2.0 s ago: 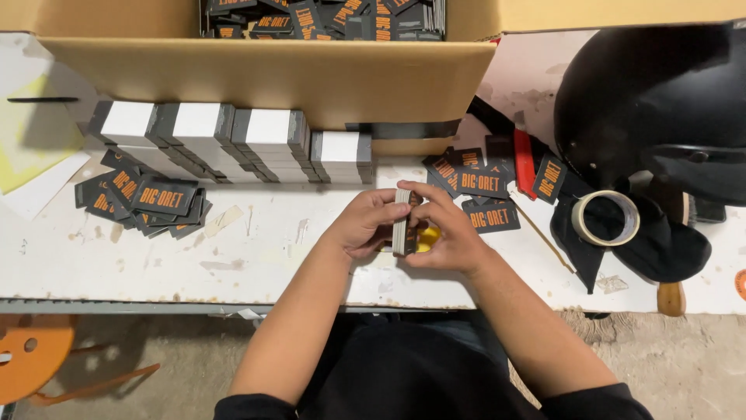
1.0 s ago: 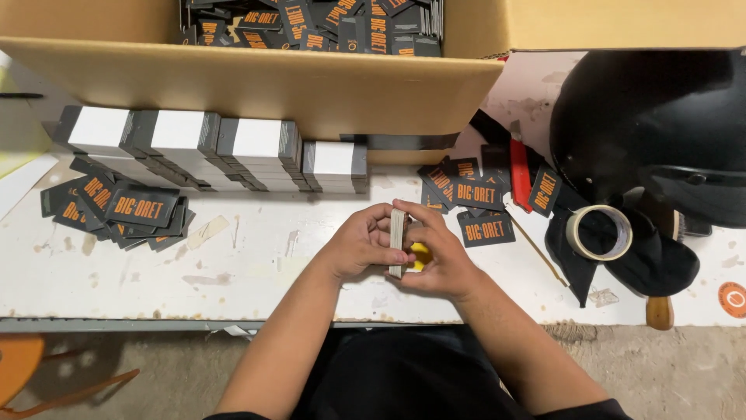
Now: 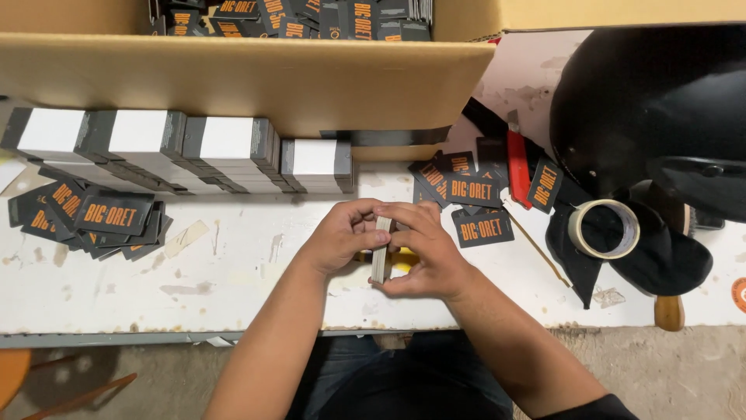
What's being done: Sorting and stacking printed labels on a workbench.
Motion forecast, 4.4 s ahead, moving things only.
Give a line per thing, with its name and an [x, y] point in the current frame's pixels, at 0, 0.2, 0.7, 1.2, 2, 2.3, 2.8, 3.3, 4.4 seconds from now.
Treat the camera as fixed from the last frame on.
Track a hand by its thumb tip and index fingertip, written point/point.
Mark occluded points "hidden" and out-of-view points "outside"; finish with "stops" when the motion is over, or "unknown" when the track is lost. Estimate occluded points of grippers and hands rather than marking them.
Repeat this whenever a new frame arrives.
stack of black and orange labels: [381, 249] [379, 250] [387, 247] [384, 252] [388, 215] [397, 207] [391, 204] [397, 196] [408, 192]
left hand: [392, 238]/[395, 219] [392, 243]/[394, 223] [394, 258]/[402, 229] [397, 266]/[402, 235] [394, 224]/[399, 210] [397, 215]/[405, 197] [388, 215]/[388, 199] [390, 210]/[389, 194] [381, 206]/[388, 194]
right hand: [366, 279]/[391, 255] [369, 278]/[388, 256] [375, 271]/[397, 250] [373, 282]/[392, 256] [392, 216]/[414, 176] [406, 194]/[402, 177] [402, 196]/[403, 189] [413, 186]/[411, 180] [430, 175]/[425, 168]

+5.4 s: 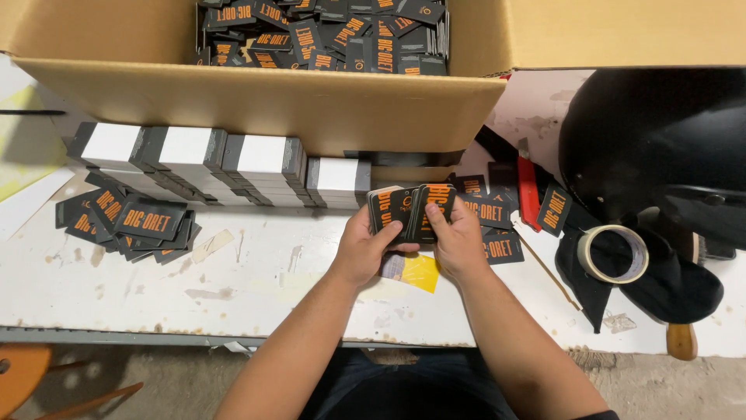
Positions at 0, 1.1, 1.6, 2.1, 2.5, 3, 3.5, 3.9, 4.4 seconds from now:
stack of black and orange labels: [413, 213] [406, 228] [424, 213] [410, 217] [409, 218] [428, 211] [430, 210] [426, 209] [410, 216]
left hand: [400, 226]/[404, 212] [398, 216]/[401, 212] [391, 211]/[398, 219] [406, 222]/[397, 226] [395, 215]/[395, 224] [394, 222]/[403, 225] [396, 215]/[402, 225] [398, 212]/[402, 222] [401, 211]/[400, 226]
right hand: [432, 204]/[428, 199] [408, 222]/[409, 194] [437, 204]/[437, 193] [422, 207]/[416, 196] [423, 207]/[418, 200] [451, 195]/[448, 184] [450, 196]/[447, 182] [444, 197]/[441, 187] [423, 208]/[416, 201]

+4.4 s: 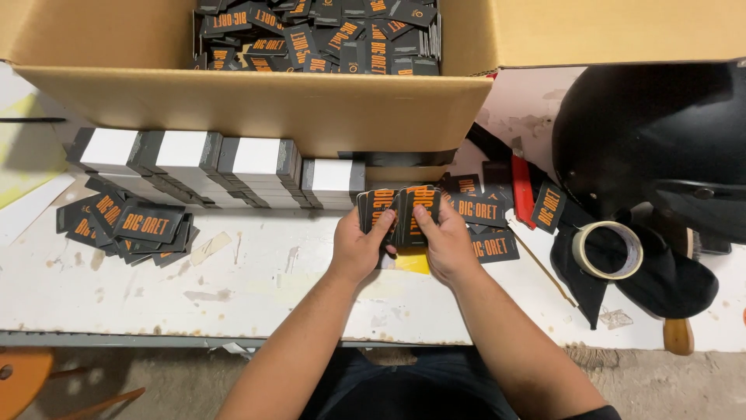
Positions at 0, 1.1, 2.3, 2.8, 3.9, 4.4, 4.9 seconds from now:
stack of black and orange labels: [403, 215] [424, 206] [477, 229] [405, 258] [412, 248] [395, 269] [400, 285]
small bunch of black and orange labels: hidden [375, 216] [455, 221] stops
left hand: [394, 209]/[394, 224] [383, 217]/[394, 228] [362, 233]/[374, 240] [389, 247]/[398, 244] [426, 256]/[405, 218] [398, 262]/[386, 228] [405, 292]/[383, 230]
right hand: [416, 206]/[409, 199] [438, 195]/[429, 189] [469, 219]/[476, 214] [416, 272]/[425, 264] [414, 258]/[418, 237] [379, 315]/[409, 237] [375, 324]/[412, 229]

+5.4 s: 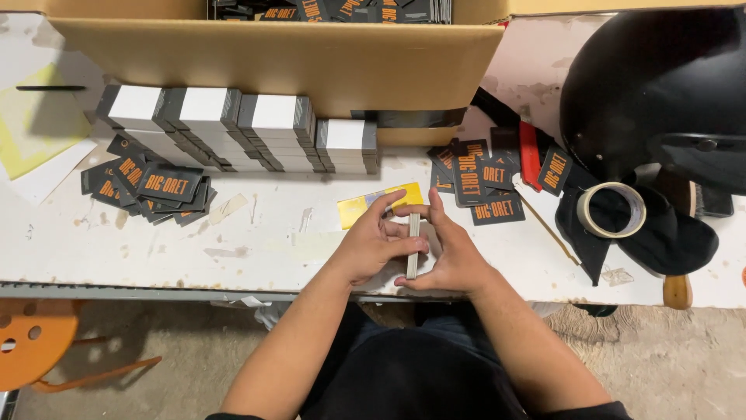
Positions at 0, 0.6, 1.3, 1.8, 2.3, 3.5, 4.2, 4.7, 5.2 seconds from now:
stack of black and orange labels: [413, 244] [412, 251] [416, 246] [405, 238] [395, 221] [422, 191] [407, 204] [400, 213] [400, 234]
yellow and white paper strip: [378, 205] [378, 205] [378, 205] [378, 205] [378, 205] [380, 202] [405, 202] [407, 201] [400, 216]
left hand: [421, 247]/[400, 194] [419, 225]/[406, 189] [421, 256]/[403, 205] [418, 231]/[392, 188] [398, 206]/[380, 187] [372, 226]/[351, 208] [370, 234]/[388, 204] [400, 233]/[396, 208] [406, 247]/[398, 218]
right hand: [395, 285]/[437, 188] [394, 282]/[434, 192] [397, 281]/[440, 186] [394, 277]/[442, 179] [397, 248]/[402, 232] [443, 205]/[447, 199] [430, 208]/[425, 206] [422, 217]/[419, 212] [424, 231]/[417, 222]

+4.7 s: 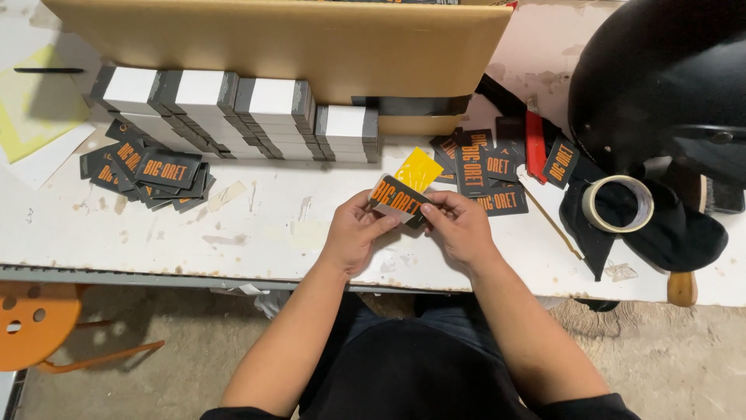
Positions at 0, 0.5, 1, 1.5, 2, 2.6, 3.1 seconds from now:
stack of black and orange labels: [400, 202] [398, 223] [399, 221] [396, 219] [393, 213] stops
yellow and white paper strip: [407, 189] [400, 205] [403, 217] [401, 217] [392, 211] [395, 211] [396, 206]
left hand: [399, 222]/[395, 196] [405, 236]/[397, 206] [415, 225]/[411, 201] [412, 221]/[407, 201] [406, 213]/[400, 201] [408, 217]/[402, 200] [404, 220]/[402, 203]
right hand: [422, 206]/[419, 200] [423, 219]/[417, 211] [426, 216]/[420, 209] [424, 212]/[417, 205] [401, 236]/[402, 203] [404, 221]/[404, 204] [405, 216]/[407, 204]

